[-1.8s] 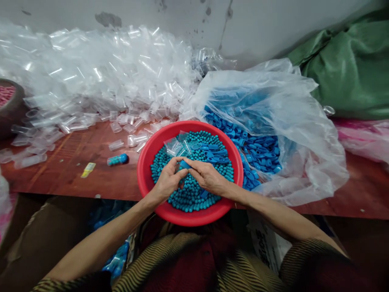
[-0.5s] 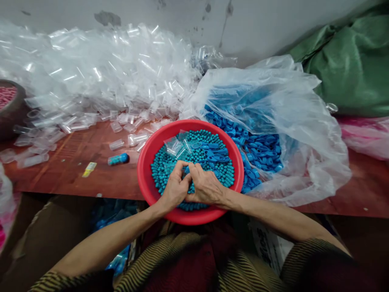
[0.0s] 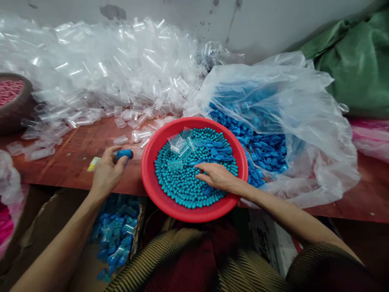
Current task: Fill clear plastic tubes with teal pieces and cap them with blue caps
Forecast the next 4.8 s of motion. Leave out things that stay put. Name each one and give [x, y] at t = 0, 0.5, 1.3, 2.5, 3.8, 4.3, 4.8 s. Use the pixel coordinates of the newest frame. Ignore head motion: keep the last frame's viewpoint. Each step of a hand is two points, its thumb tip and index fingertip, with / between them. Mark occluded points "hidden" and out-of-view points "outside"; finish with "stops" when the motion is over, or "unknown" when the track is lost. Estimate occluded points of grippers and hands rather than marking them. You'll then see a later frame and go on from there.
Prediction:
clear tube of teal pieces with blue cap: [123, 154] [123, 164] stops
clear tube of teal pieces with blue cap: [175, 165] [167, 161] [184, 168] [195, 161] [195, 164] [192, 166] [194, 162]
left hand: [128, 156]/[124, 147] [167, 157]/[167, 153] [188, 175]/[186, 173] [201, 164]/[200, 162] [200, 170]/[200, 157] [199, 168]/[196, 162] [201, 165]/[199, 154]
right hand: [198, 176]/[194, 167] [170, 166]/[168, 167] [205, 157]/[199, 153] [203, 166]/[202, 162] [202, 164]/[198, 165] [204, 171]/[196, 163] [190, 179]/[193, 153]

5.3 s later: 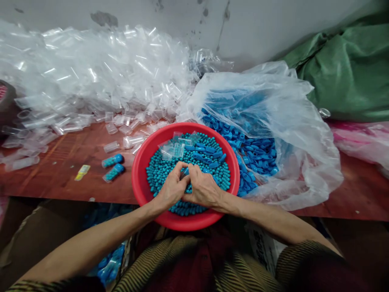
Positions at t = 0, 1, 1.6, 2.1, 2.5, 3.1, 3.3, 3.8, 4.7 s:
clear tube of teal pieces with blue cap: [185, 172] [125, 177] stops
clear tube of teal pieces with blue cap: hidden [168, 151] [181, 154] [181, 171] [187, 157] [181, 166] [181, 166] [181, 173] [187, 171]
left hand: [194, 174]/[192, 171] [166, 155]/[159, 154] [181, 154]/[179, 154] [185, 176]/[182, 175] [196, 162]/[192, 161] [191, 166]/[187, 166] [190, 167]/[186, 164] [188, 174]/[182, 170] [191, 177]/[192, 164]
right hand: [179, 192]/[184, 169] [185, 183]/[182, 176] [194, 170]/[191, 165] [197, 168]/[192, 164] [205, 171]/[201, 169] [198, 182]/[199, 180] [201, 178]/[199, 175] [205, 171]/[203, 167] [196, 170]/[192, 173]

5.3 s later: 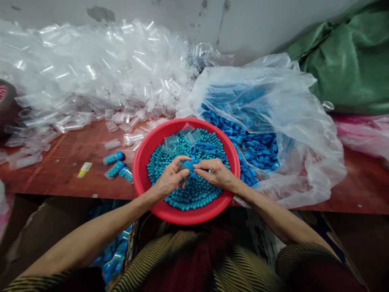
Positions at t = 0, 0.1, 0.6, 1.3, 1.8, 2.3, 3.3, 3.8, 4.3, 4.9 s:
clear tube of teal pieces with blue cap: [187, 169] [187, 168] [189, 172] [187, 164] [184, 168] [166, 169] [128, 170] stops
clear tube of teal pieces with blue cap: hidden hidden hidden hidden hidden [183, 175] [180, 173] [191, 161] [187, 156] [180, 168]
right hand: [195, 170]/[193, 173] [196, 170]/[192, 172] [197, 175]/[192, 174] [183, 180]/[183, 155] [179, 185]/[181, 155] [196, 174]/[192, 169] [201, 181]/[200, 177] [202, 165]/[199, 158] [201, 172]/[200, 167] [198, 163]/[195, 159]

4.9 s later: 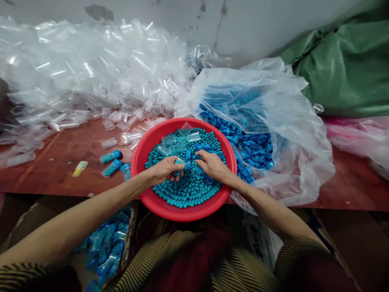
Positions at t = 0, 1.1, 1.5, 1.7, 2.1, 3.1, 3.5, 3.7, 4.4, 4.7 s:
left hand: [189, 165]/[183, 165] [183, 170]/[180, 167] [189, 172]/[183, 168] [188, 172]/[184, 167] [191, 174]/[189, 166] [192, 171]/[190, 161] [191, 168]/[188, 161] [190, 169]/[187, 164] [194, 169]/[192, 161] [191, 169]/[190, 166]
right hand: [196, 162]/[193, 157] [193, 170]/[194, 171] [189, 166]/[184, 164] [192, 166]/[188, 161] [190, 168]/[185, 167] [193, 168]/[189, 170] [194, 172]/[187, 168] [195, 168]/[191, 157] [178, 186]/[183, 152] [177, 187]/[180, 156]

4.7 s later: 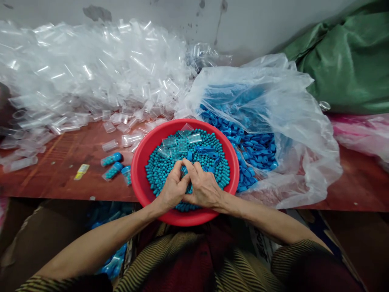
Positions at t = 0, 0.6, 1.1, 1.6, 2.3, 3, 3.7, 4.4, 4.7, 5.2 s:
clear tube of teal pieces with blue cap: [112, 171] hidden hidden [78, 191] stops
clear tube of teal pieces with blue cap: [184, 170] [112, 168] [96, 173] [78, 179] stops
clear tube of teal pieces with blue cap: hidden hidden hidden [170, 150] [185, 167] [187, 152] [169, 165] [179, 169] [180, 168] [172, 165]
left hand: [192, 173]/[191, 169] [119, 168]/[107, 158] unknown
right hand: [178, 191]/[181, 159] [182, 186]/[178, 162] [185, 186]/[179, 173] [187, 179]/[183, 170] [202, 161]/[196, 155] [202, 156]/[199, 152] [197, 160]/[196, 160] [192, 172]/[193, 166] [187, 175]/[190, 172] [197, 166]/[193, 167]

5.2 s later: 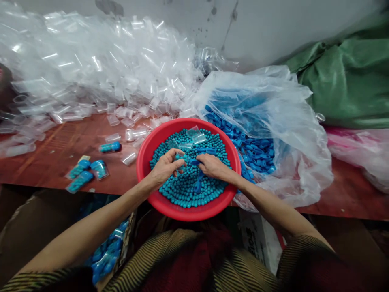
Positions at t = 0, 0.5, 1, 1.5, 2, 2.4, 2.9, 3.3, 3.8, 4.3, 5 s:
clear tube of teal pieces with blue cap: [179, 161] [185, 161] [186, 160] [185, 163] [186, 160] [188, 162] [186, 161] [120, 156] [120, 165] stops
clear plastic tube: hidden hidden hidden hidden hidden hidden hidden [180, 169] [173, 165] [175, 158] [185, 158]
left hand: [187, 161]/[184, 155] [192, 166]/[188, 159] [191, 164]/[190, 151] [190, 165]/[190, 158] [192, 164]/[190, 155] [195, 167]/[194, 153] [194, 163]/[194, 157] [126, 156]/[123, 146] [163, 150]/[166, 145] [171, 160]/[175, 155] [192, 163]/[186, 161]
right hand: [200, 165]/[196, 165] [193, 164]/[186, 155] [194, 162]/[188, 157] [193, 167]/[187, 168] [197, 156]/[193, 145] [182, 182]/[186, 146] [182, 179]/[184, 148] [193, 171]/[189, 164] [178, 170]/[177, 173] [179, 171]/[178, 170] [183, 167]/[184, 160]

